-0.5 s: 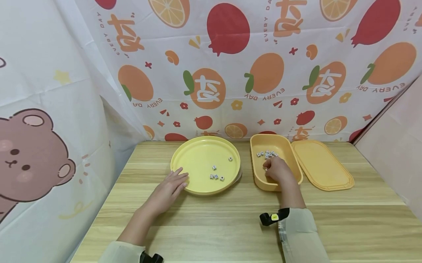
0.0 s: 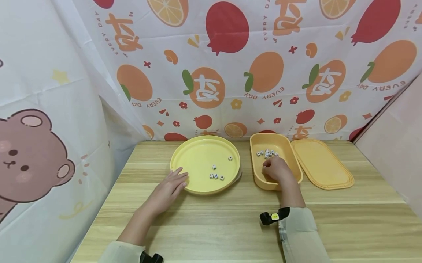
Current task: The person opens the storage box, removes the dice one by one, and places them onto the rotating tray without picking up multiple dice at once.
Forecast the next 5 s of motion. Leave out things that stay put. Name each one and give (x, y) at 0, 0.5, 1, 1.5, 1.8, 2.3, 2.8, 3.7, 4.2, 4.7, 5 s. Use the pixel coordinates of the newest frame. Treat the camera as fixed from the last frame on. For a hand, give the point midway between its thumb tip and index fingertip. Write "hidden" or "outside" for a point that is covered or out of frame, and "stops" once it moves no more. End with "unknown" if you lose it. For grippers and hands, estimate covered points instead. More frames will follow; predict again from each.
small white die: (261, 160) (256, 152) (233, 158) (227, 167) (227, 168) (226, 176) stops
right hand: (252, 169) (244, 152) (221, 158) (214, 168) (214, 168) (214, 165) (225, 156) (254, 161) (256, 167) stops

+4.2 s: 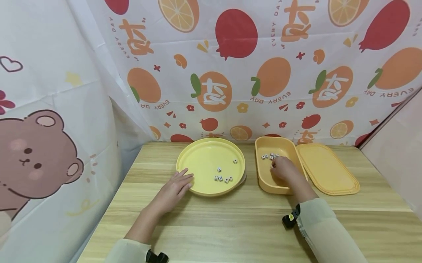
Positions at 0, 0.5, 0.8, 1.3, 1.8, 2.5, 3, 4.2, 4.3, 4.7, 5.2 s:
small white die: hidden (270, 167) (265, 162) (255, 152) (228, 157) (217, 169) hidden (226, 175) stops
right hand: (261, 170) (259, 170) (259, 169) (243, 153) (216, 158) (203, 169) (204, 168) (268, 165) (270, 170) stops

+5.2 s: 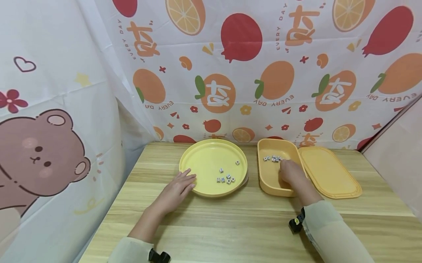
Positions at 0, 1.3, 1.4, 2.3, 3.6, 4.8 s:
small white die: hidden (238, 157) (233, 157) hidden (224, 174) (224, 174)
right hand: (272, 173) (226, 157) (220, 159) (206, 172) (250, 152) (264, 168)

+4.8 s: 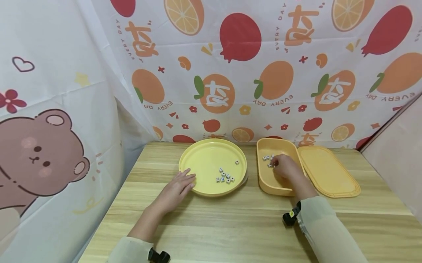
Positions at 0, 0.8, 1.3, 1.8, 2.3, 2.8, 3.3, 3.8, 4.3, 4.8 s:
small white die: hidden hidden (274, 161) (254, 153) (224, 162) (219, 172) stops
right hand: (264, 168) (264, 170) (262, 164) (242, 153) (212, 163) (206, 170) (207, 169) (218, 160) (255, 153) (256, 165)

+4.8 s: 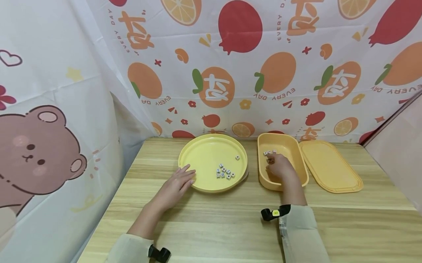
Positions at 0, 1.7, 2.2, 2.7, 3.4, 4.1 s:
small white die: hidden (257, 149) (233, 157) (230, 162) (228, 168) (228, 168)
right hand: (256, 161) (246, 150) (222, 157) (218, 162) (219, 161) (239, 150)

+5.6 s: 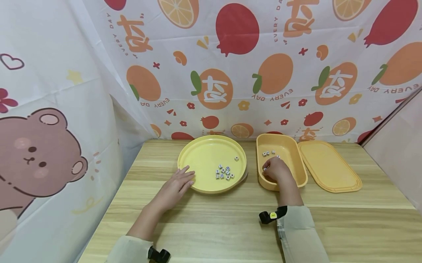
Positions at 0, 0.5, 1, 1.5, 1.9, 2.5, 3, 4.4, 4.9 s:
small white die: (265, 169) (263, 156) (231, 158) (214, 174) (212, 179) (197, 178) stops
right hand: (253, 172) (250, 157) (219, 158) (200, 174) (201, 176) (201, 175) (215, 165) (264, 164) (263, 166)

